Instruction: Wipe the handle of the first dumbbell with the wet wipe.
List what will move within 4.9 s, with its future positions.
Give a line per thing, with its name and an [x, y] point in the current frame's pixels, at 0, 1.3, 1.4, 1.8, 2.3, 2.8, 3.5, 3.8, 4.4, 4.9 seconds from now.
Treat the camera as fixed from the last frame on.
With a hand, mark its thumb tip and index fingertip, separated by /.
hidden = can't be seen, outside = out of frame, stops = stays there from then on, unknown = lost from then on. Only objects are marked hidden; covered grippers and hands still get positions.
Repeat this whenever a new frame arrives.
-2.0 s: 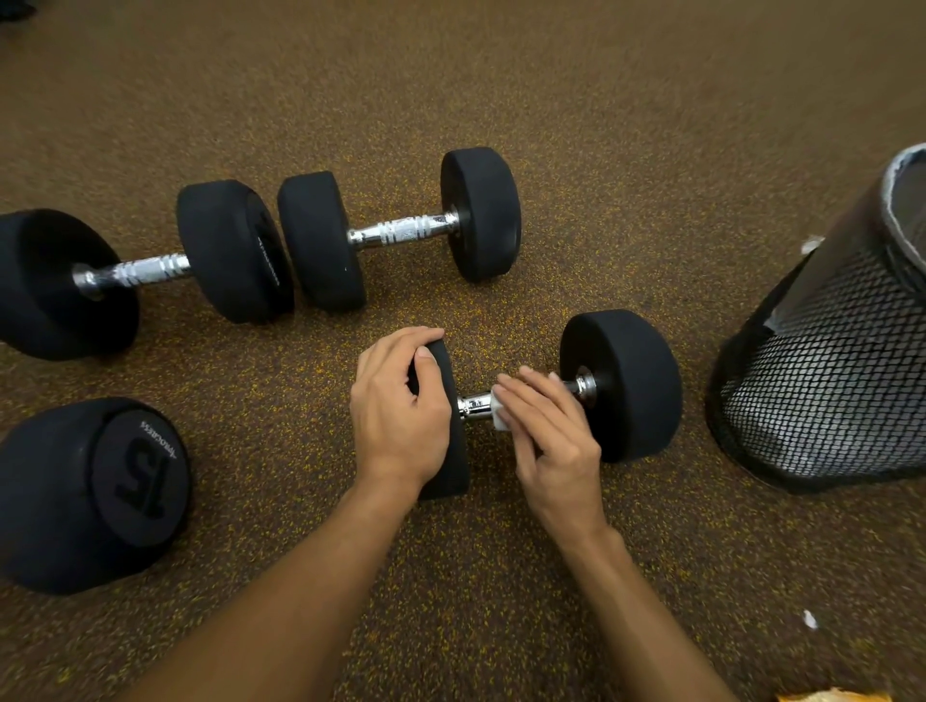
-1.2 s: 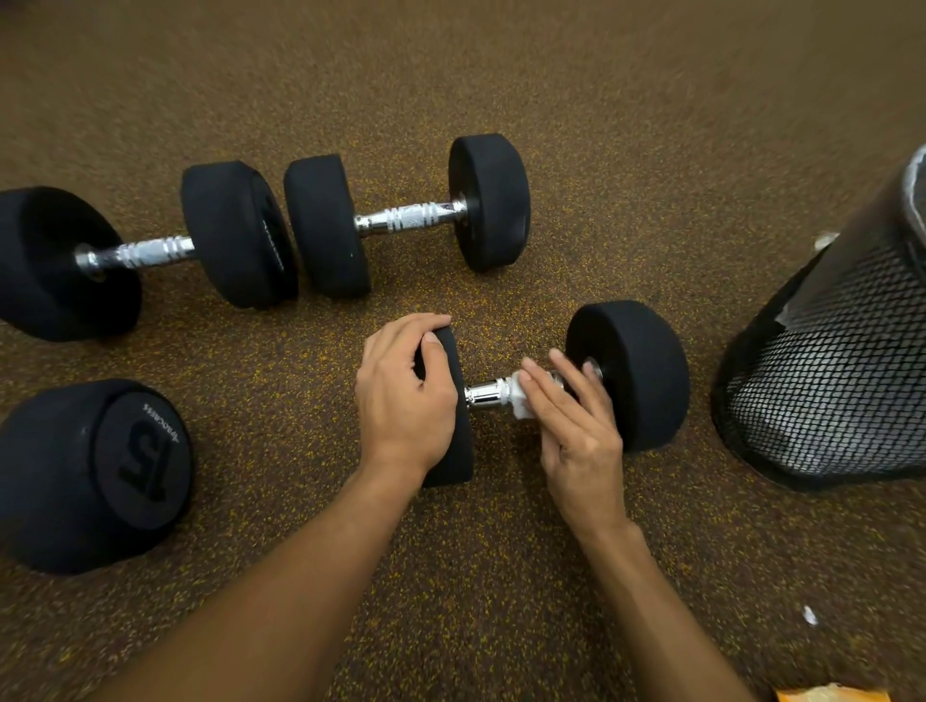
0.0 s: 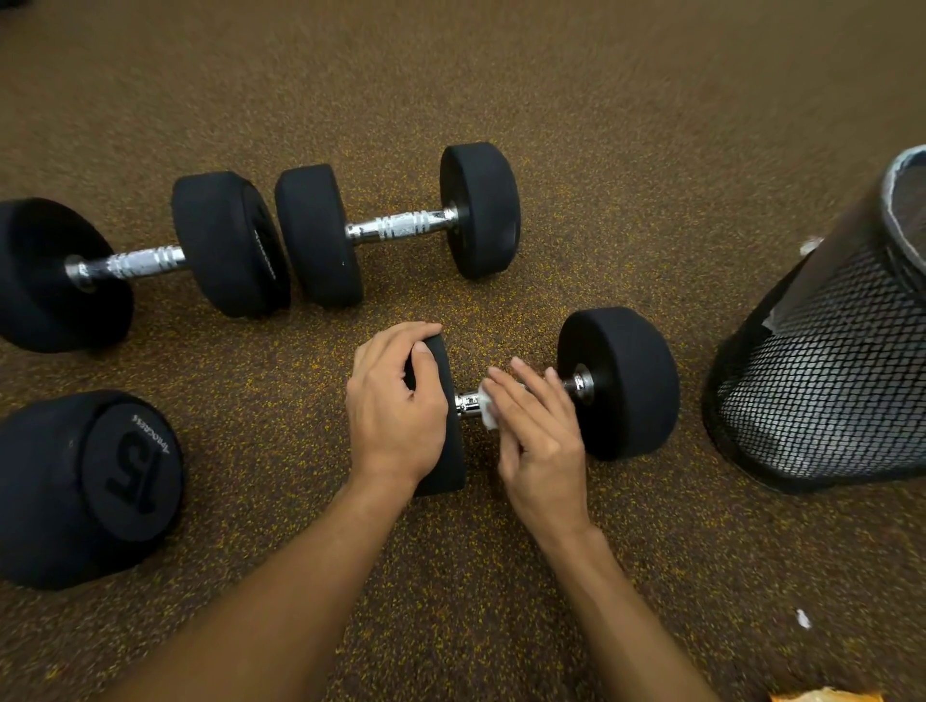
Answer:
white wet wipe: [489, 408] [539, 402] [539, 402] [539, 402] [556, 393] [558, 388] [560, 387] [564, 386] [553, 389] [552, 404]
left hand: [414, 343]/[437, 329] [416, 349]/[435, 333] [417, 348]/[435, 332] [466, 368]/[484, 331] [544, 381]/[547, 369] [542, 373]/[544, 376] [548, 383]/[552, 379] [552, 380]/[550, 382] [539, 378]/[550, 375] [537, 392]/[546, 393]
right hand: [509, 409]/[497, 375] [611, 376]/[590, 351] [632, 338]/[610, 316] [602, 308]/[587, 306] [612, 313]/[599, 305] stops

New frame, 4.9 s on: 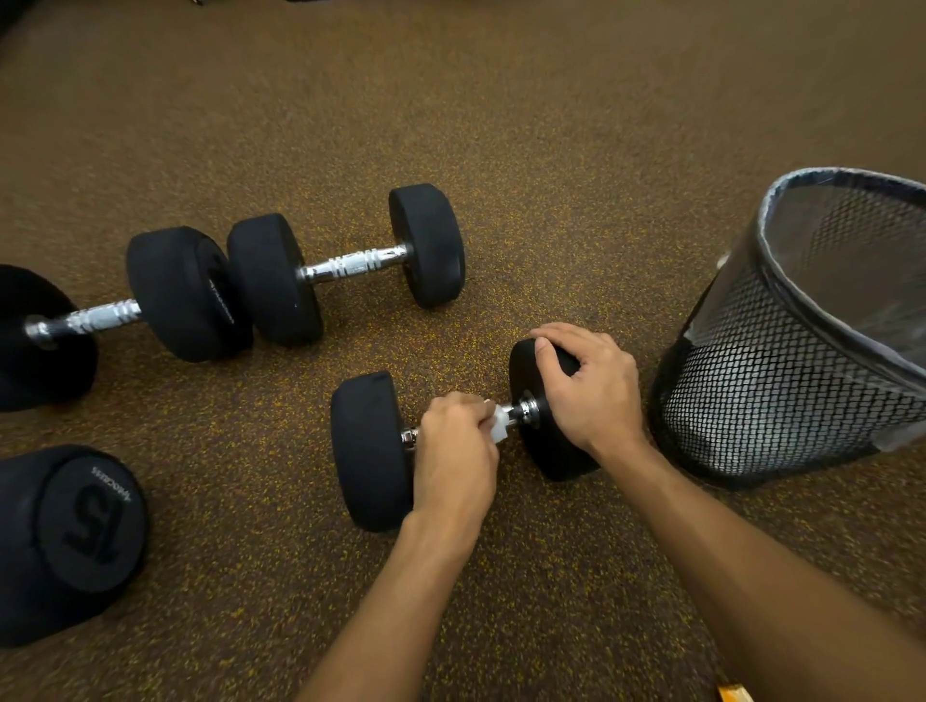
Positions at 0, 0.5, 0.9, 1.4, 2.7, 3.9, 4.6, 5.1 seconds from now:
white wet wipe: [499, 424] [498, 421] [491, 423] [503, 419] [492, 421] [529, 415] stops
left hand: [483, 414]/[493, 414] [487, 419]/[492, 407] [480, 430]/[484, 413] [503, 439]/[499, 414] [483, 442]/[489, 418] [519, 406]/[527, 393] [527, 412]/[528, 415] [522, 404]/[522, 403]

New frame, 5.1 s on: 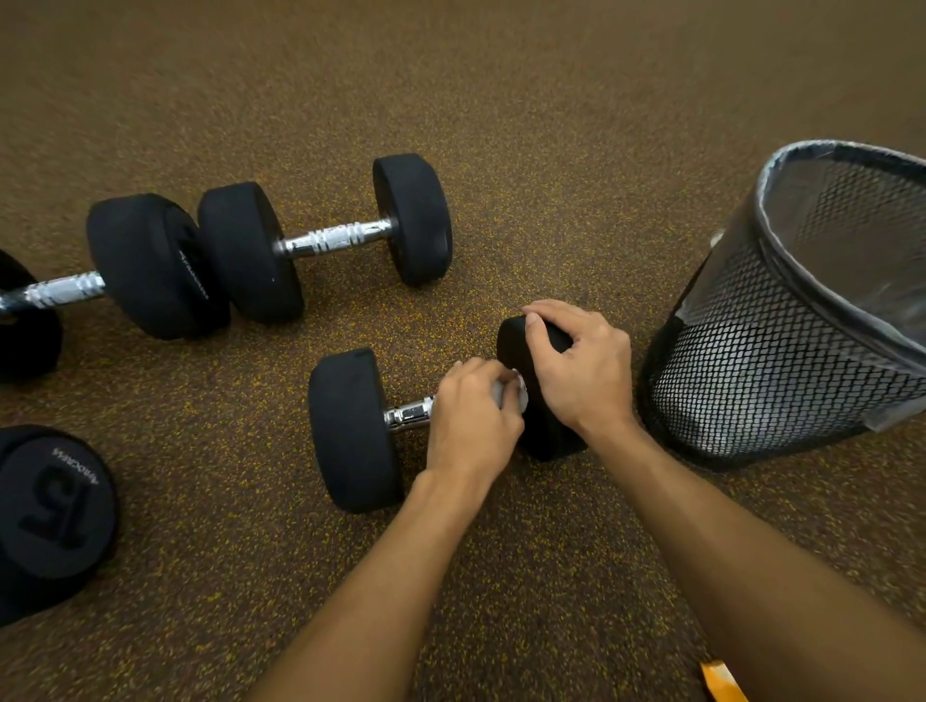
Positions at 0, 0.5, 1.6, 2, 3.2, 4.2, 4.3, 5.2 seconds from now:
left hand: [510, 383]/[510, 383] [498, 373]/[501, 379] [501, 366]/[500, 369] [509, 367]/[510, 369] [507, 412]/[506, 393] [515, 384]/[514, 384] [514, 393]/[517, 387] [512, 384]/[515, 379]

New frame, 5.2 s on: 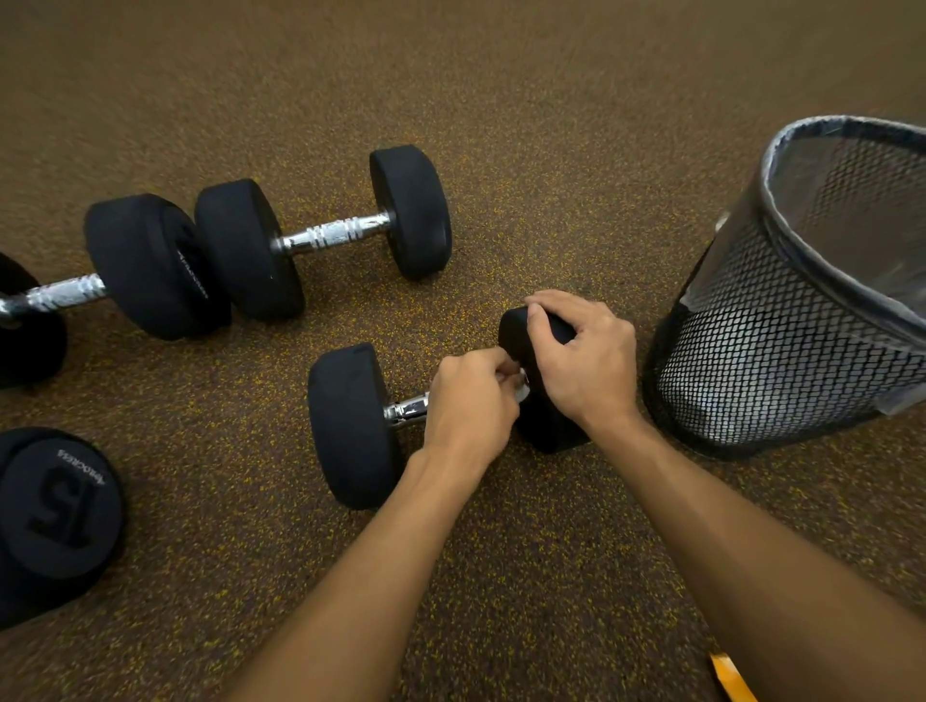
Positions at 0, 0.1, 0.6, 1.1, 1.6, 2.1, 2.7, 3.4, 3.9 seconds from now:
white wet wipe: [519, 389] [522, 396] [506, 390] [516, 379] [515, 387] [511, 387] [513, 387] [516, 386] [488, 363]
left hand: [514, 376]/[517, 371] [511, 391]/[518, 380] [516, 398]/[505, 379] [514, 365]/[514, 368] [518, 381]/[518, 368] [518, 380]/[512, 358] [516, 400]/[515, 376] [509, 388]/[519, 375] [494, 347]/[496, 354]

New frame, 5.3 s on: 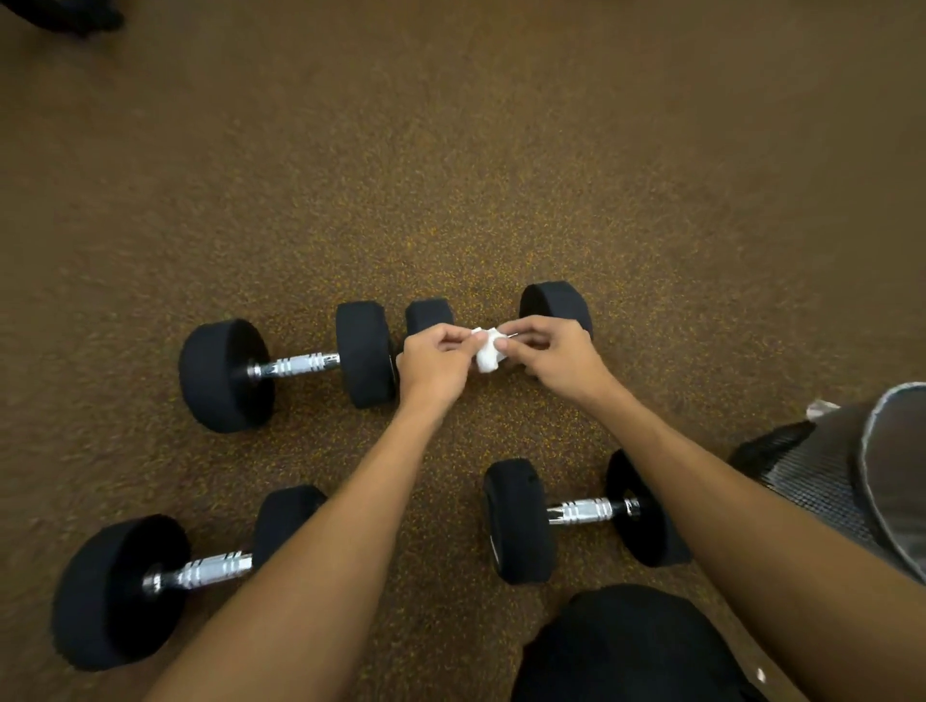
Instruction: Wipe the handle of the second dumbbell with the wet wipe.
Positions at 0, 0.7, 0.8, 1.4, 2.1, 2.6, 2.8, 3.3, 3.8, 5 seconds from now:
white wet wipe: [489, 349] [493, 357] [486, 349] [458, 344] [453, 337] [455, 345] [454, 341] [468, 344] [458, 344] [457, 343]
left hand: [481, 335]/[476, 337] [459, 336]/[462, 326] [452, 327]/[453, 312] [430, 316]/[431, 303] stops
right hand: [498, 347]/[500, 336] [504, 356]/[506, 347] [495, 346]/[492, 337] [459, 336]/[455, 336] [458, 342]/[454, 342] [463, 353]/[457, 342] [460, 347]/[454, 341] [472, 347]/[470, 340] [466, 348]/[464, 344] [461, 349]/[458, 336]

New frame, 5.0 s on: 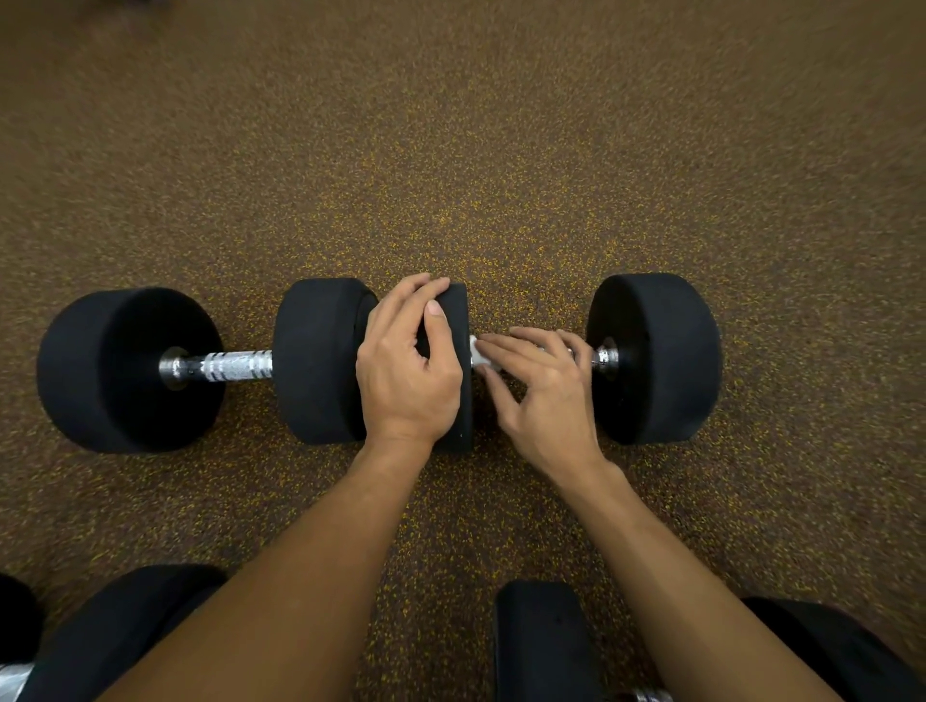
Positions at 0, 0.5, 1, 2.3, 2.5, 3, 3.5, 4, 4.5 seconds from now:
white wet wipe: [479, 353] [476, 354] [475, 351] [475, 350] [496, 347] [489, 353] [489, 356] [490, 358] [498, 356]
right hand: [485, 363]/[483, 342] [484, 364]/[477, 347] [483, 358]/[475, 348] [486, 359]/[480, 347] [507, 353]/[502, 346] [499, 335]/[494, 349] [480, 339]/[479, 353] [488, 345]/[483, 348] [503, 347]/[496, 344]

